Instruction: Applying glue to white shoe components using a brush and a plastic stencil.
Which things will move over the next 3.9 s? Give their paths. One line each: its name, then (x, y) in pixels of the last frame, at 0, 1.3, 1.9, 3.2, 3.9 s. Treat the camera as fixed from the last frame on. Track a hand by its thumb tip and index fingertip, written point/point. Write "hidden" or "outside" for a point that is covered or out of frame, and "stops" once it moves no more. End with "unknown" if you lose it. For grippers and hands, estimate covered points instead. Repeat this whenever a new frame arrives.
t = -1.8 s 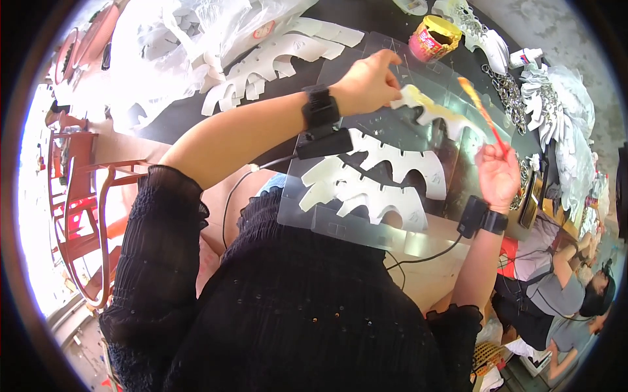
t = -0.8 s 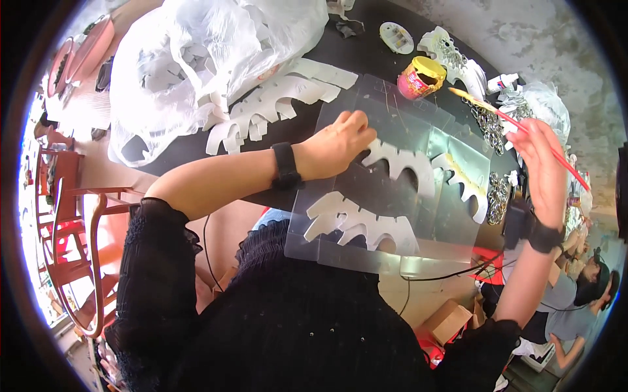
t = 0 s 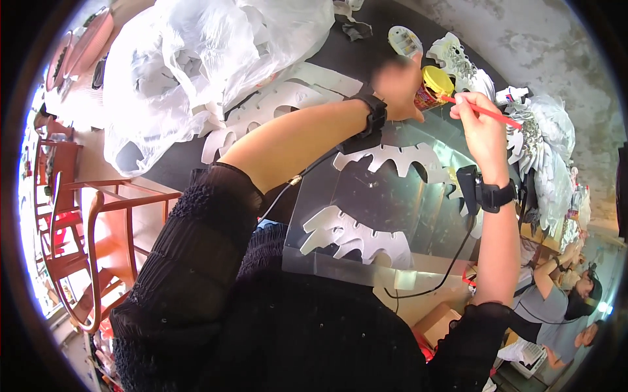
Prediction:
red-handled glue brush: (473, 108) (488, 111) (501, 127) (520, 138) (509, 125)
right hand: (459, 97)/(456, 100) (494, 94)/(471, 99) (526, 119)/(499, 118) (536, 136)/(522, 134) (524, 152)/(518, 147)

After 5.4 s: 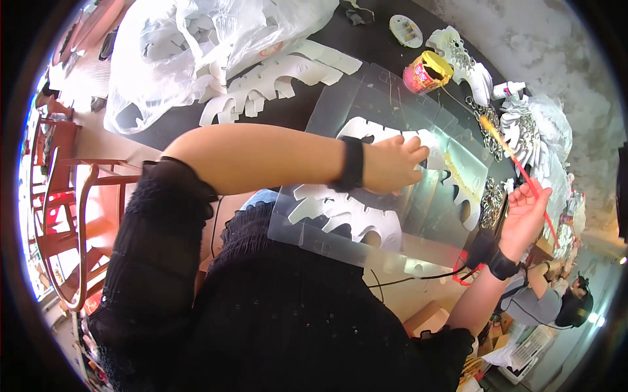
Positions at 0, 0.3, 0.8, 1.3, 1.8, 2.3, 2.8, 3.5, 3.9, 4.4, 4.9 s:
red-handled glue brush: (520, 170) (521, 151) (550, 156) (515, 149) (603, 151) (572, 132) (470, 172) (457, 173) (459, 173) (468, 177) (488, 175)
white notched shoe piece: (391, 135) (395, 136) (408, 132) (391, 140) (377, 135) (382, 130) (375, 135) stops
left hand: (392, 194)/(408, 175) (410, 193)/(423, 162) (382, 156)/(412, 143) (359, 154)/(382, 148) (352, 173)/(371, 168) (369, 197)/(398, 170) (377, 212)/(400, 174) (371, 219)/(396, 184) stops
right hand: (548, 191)/(532, 179) (535, 167)/(528, 164) (550, 189)/(548, 164) (540, 171)/(530, 163) (597, 196)/(599, 183) (585, 180)/(582, 165) (499, 181)/(484, 174) (476, 178)/(463, 173) (478, 176)/(464, 170) (486, 180)/(475, 175) (511, 186)/(497, 178)

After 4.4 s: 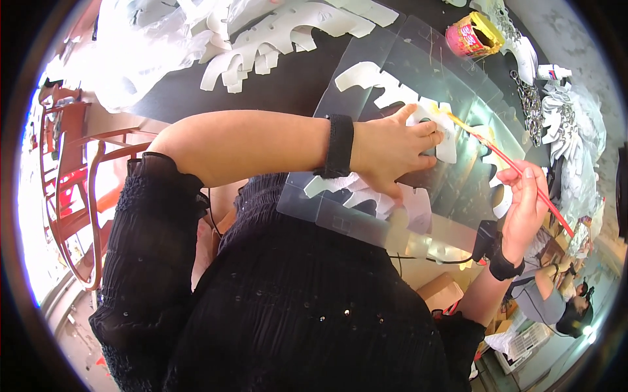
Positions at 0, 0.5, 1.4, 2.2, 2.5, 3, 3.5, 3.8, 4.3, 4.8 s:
red-handled glue brush: (510, 163) (531, 165) (486, 145) (495, 161) (514, 157) (516, 146) (471, 131) (471, 128) (491, 131) (489, 129)
left hand: (399, 195)/(431, 160) (398, 193)/(429, 158) (370, 179)/(394, 134) (376, 188)/(404, 146) (375, 186)/(404, 144) (371, 184)/(402, 139) (361, 173)/(384, 125) (357, 174)/(385, 129) stops
right hand: (529, 171)/(517, 161) (554, 184)/(541, 171) (505, 151)/(489, 140) (512, 163)/(497, 157) (542, 174)/(526, 161) (552, 170)/(534, 153) (494, 134)/(475, 126) (494, 131)/(475, 124) (516, 131)/(495, 126) (520, 138)/(502, 125)

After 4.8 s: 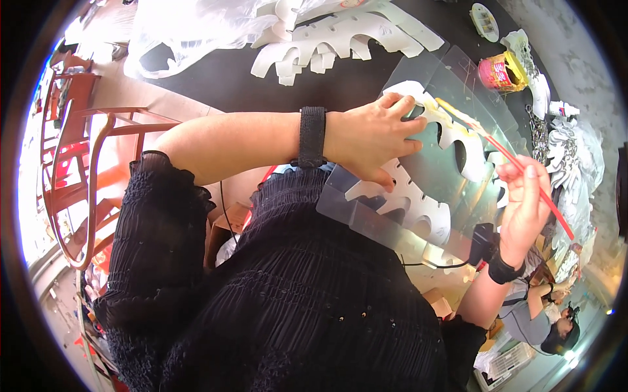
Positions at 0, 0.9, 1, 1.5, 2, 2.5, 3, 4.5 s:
red-handled glue brush: (510, 159) (501, 142) (491, 138) (489, 140) (489, 150) (485, 143) (492, 150) (489, 147)
right hand: (534, 169)/(522, 157) (532, 160)/(516, 146) (507, 144)/(494, 132) (501, 145)/(488, 136) (506, 151)/(492, 143) (502, 148)/(488, 139) stops

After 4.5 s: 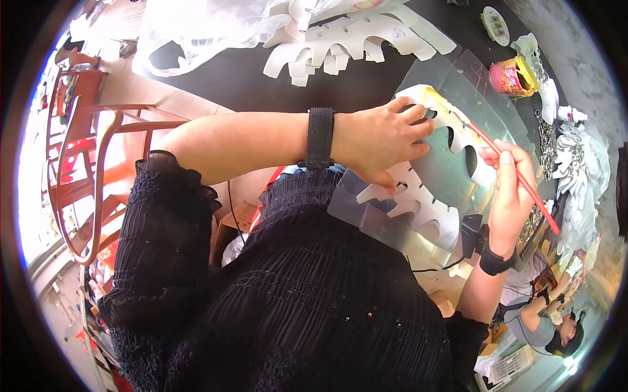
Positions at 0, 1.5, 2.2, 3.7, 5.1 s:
red-handled glue brush: (498, 152) (504, 152) (503, 156) (502, 161) (511, 179)
right hand: (508, 156)/(497, 145) (517, 155)/(504, 146) (516, 161)/(504, 153) (514, 166)/(504, 154) (521, 181)/(510, 175)

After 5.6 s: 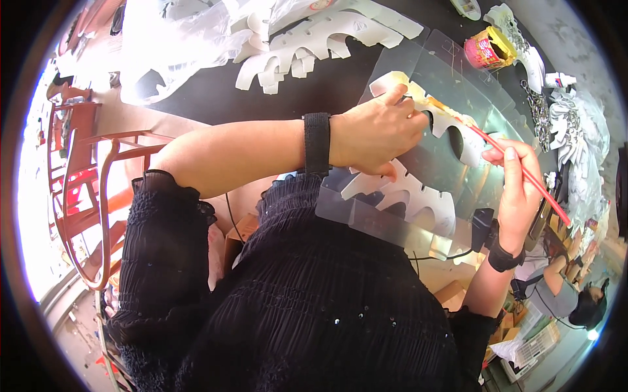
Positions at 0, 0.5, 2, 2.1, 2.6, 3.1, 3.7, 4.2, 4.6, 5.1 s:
red-handled glue brush: (502, 151) (502, 155) (499, 153) (507, 154) (510, 166) (507, 158) (515, 165) (514, 161) (511, 161) (519, 165)
left hand: (388, 173)/(400, 137) (390, 175)/(405, 130) (388, 177)/(401, 129) (388, 180)/(401, 131) (400, 185)/(407, 143) (399, 186)/(422, 145) (399, 186)/(420, 148) (408, 186)/(424, 143) (413, 186)/(418, 148) (413, 187)/(421, 144)
right hand: (512, 151)/(502, 144) (510, 156)/(503, 148) (510, 155)/(501, 150) (513, 155)/(505, 150) (517, 165)/(508, 161) (515, 160)/(506, 155) (519, 166)/(512, 162) (520, 163)/(513, 158) (520, 160)/(511, 159) (524, 164)/(517, 160)

